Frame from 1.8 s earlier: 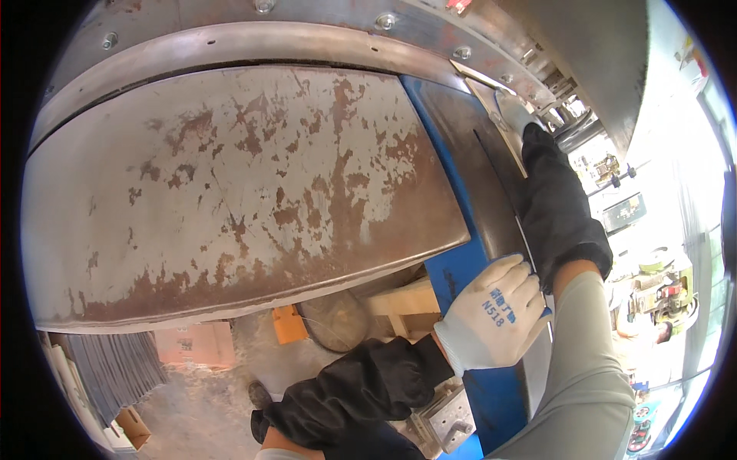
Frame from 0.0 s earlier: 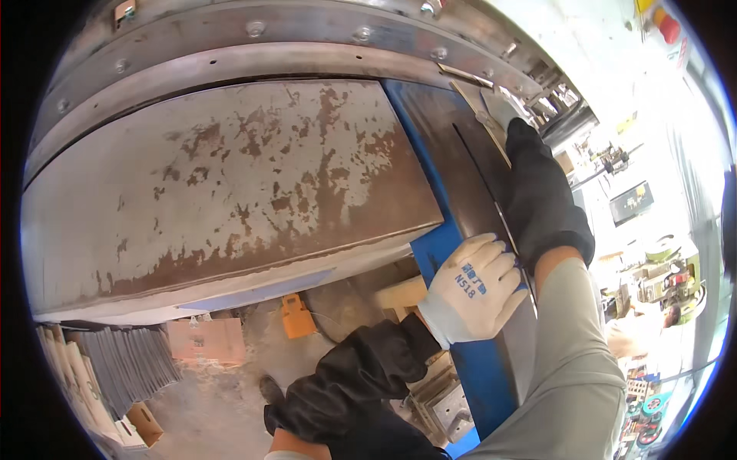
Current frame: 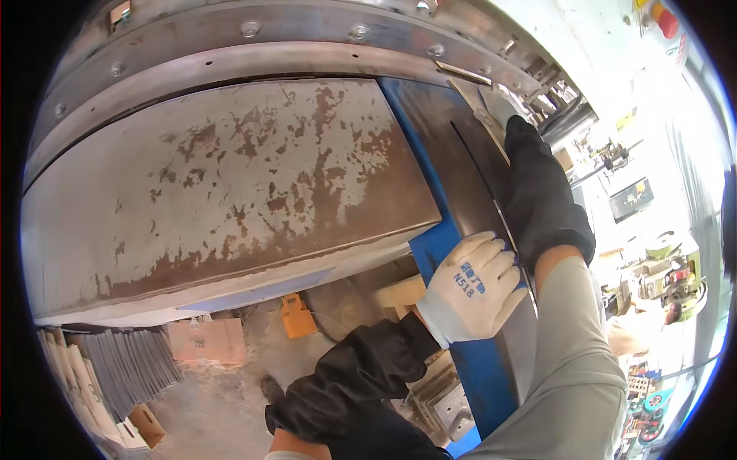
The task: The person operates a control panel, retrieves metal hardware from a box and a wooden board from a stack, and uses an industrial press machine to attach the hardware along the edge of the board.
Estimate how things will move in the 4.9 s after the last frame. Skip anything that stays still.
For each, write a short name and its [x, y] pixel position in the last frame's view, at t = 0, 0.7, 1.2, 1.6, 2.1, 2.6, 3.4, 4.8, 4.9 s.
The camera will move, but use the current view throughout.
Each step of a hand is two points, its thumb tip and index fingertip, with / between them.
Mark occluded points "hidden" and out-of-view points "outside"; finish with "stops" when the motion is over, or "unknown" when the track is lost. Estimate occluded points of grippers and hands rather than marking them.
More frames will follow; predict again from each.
plywood panel assembly with metal tabs and hinge strips: [479, 110] [488, 131] [468, 151] [461, 161] [453, 154] [450, 152] stops
left hand: [518, 292]/[516, 272] [510, 290]/[514, 274] [505, 174]/[491, 160] [447, 101]/[446, 92] [444, 88]/[443, 78] [477, 91]/[472, 78] [467, 84]/[456, 75] [468, 83]/[461, 67] [466, 84]/[452, 72]
right hand: [479, 96]/[479, 91] [481, 98]/[484, 87] [471, 97]/[473, 85] [463, 97]/[467, 95] [490, 82]/[489, 78] [486, 88]/[483, 89] [482, 96]/[480, 94] [476, 92]/[472, 97] [479, 94]/[474, 98]

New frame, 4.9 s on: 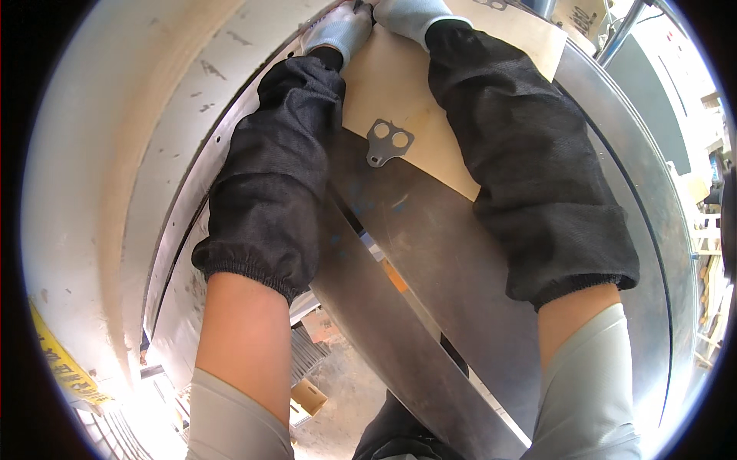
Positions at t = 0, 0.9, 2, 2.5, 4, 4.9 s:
plywood panel assembly with metal tabs and hinge strips: [408, 90] [451, 89] [413, 41] [405, 29] [433, 36] [434, 36]
left hand: [361, 3]/outside [374, 2]/outside [425, 263]/[404, 213] [421, 290]/[406, 260] [422, 176]/[391, 136] [419, 146]/[378, 110]
right hand: [378, 4]/[386, 8] [514, 131]/[505, 65] [446, 85]/[462, 25] [465, 67]/[484, 21] [494, 55]/[522, 30] [494, 60]/[518, 31]

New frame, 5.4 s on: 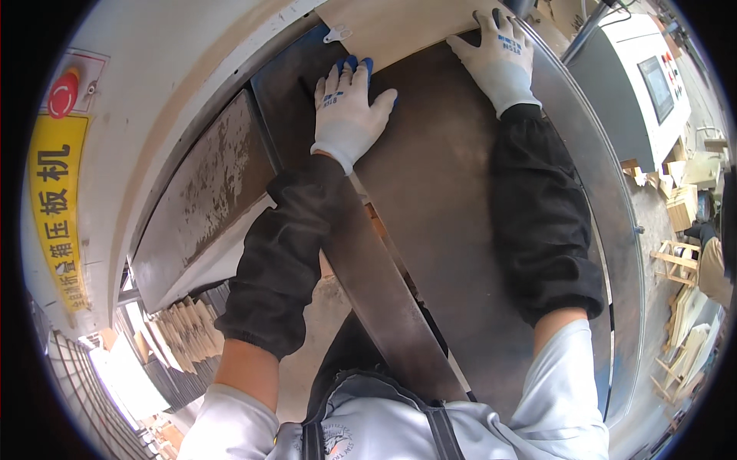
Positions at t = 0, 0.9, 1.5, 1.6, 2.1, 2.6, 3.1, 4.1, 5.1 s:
plywood panel assembly with metal tabs and hinge strips: [397, 23] [400, 16] [401, 12] [399, 11] [403, 12] [408, 17] [414, 17] [398, 22] [486, 237]
left hand: [389, 93]/[361, 61] [399, 255]/[390, 218] [393, 262]/[391, 231] [392, 261]/[392, 229] [388, 263]/[389, 230] [385, 264]/[387, 231] [391, 267]/[387, 232] [393, 267]/[395, 234] [406, 388]/[415, 389]
right hand: [451, 35]/[482, 10] [436, 35]/[472, 21] [430, 39]/[475, 11] [432, 36]/[478, 9] [432, 40]/[475, 13] [429, 38]/[472, 15] [429, 38]/[475, 12] outside [600, 321]/[611, 300]

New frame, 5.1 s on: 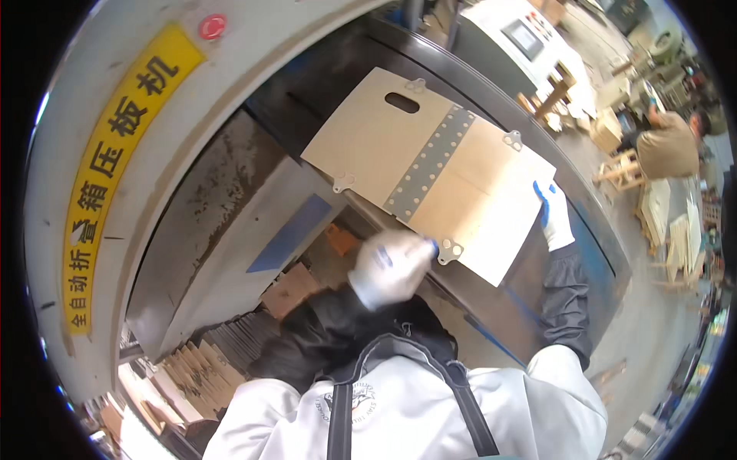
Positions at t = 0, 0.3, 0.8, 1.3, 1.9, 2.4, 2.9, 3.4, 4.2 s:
plywood panel assembly with metal tabs and hinge strips: [432, 170] [443, 183] [439, 180] [441, 159] [416, 133] [393, 111] [387, 104] [390, 91] [406, 93]
left hand: [423, 262]/[430, 253] [403, 201]/[400, 176] [403, 202]/[397, 177] [506, 245]/[518, 222] outside [380, 162]/[363, 136] [343, 145]/[315, 117] [345, 116]/[321, 90] [335, 101]/[326, 83]
right hand: [540, 184]/[541, 173] [528, 292]/[538, 271] [494, 275]/[505, 254] [473, 263]/[492, 236] unknown

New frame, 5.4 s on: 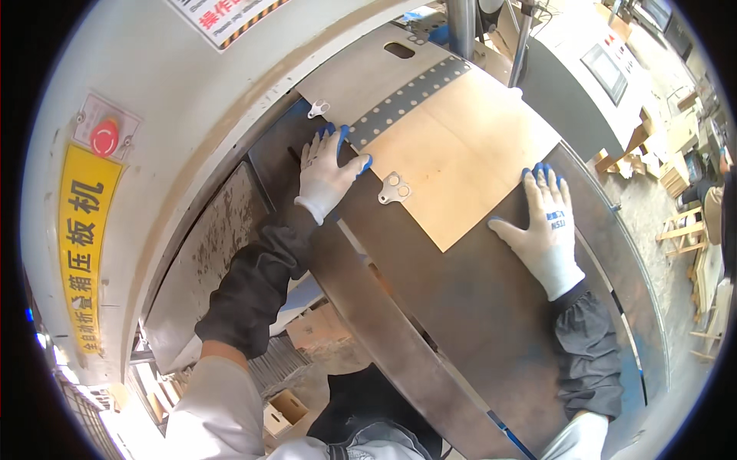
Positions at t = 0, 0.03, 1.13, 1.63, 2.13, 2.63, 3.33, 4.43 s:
left hand: [364, 159]/[339, 128] [364, 158]/[340, 128] [351, 104]/[329, 82] unknown
right hand: [498, 219]/[533, 170] [496, 220]/[533, 171] [500, 216]/[534, 171] [497, 214]/[534, 169] [497, 211]/[520, 165] [497, 207]/[516, 162] [491, 207]/[516, 162] [484, 204]/[511, 159]

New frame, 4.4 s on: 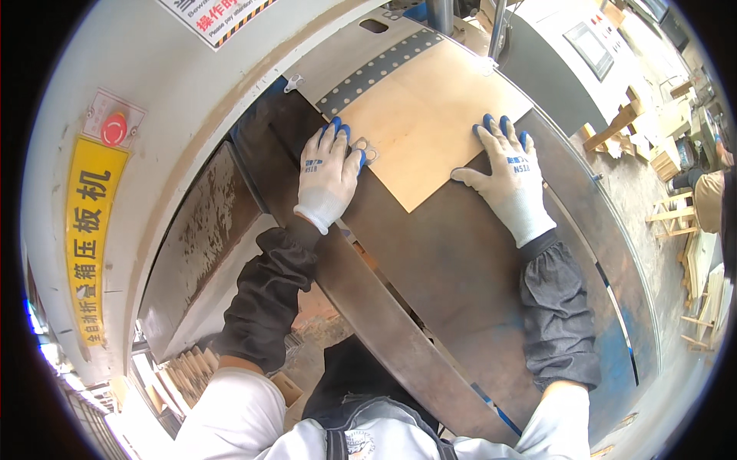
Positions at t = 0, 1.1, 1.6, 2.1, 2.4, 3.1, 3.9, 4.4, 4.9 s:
plywood panel assembly with metal tabs and hinge strips: [409, 103] [407, 103] [422, 205] [479, 255] [476, 240] [478, 223] [503, 254] [512, 259] [479, 201]
left hand: [357, 154]/[342, 133] [345, 154]/[339, 127] [306, 249]/[294, 221] [359, 232]/[366, 207] [358, 206]/[362, 180] [362, 170]/[349, 146] [365, 158]/[359, 128] [346, 138]/[353, 116] [303, 111]/[298, 93]
right hand: [458, 172]/[484, 128] [462, 139]/[460, 130] [571, 322]/[563, 304] [583, 380]/[613, 364] [554, 364]/[587, 344] [527, 377]/[562, 351] [530, 398]/[574, 361] [545, 394]/[593, 352] [548, 328]/[597, 280]

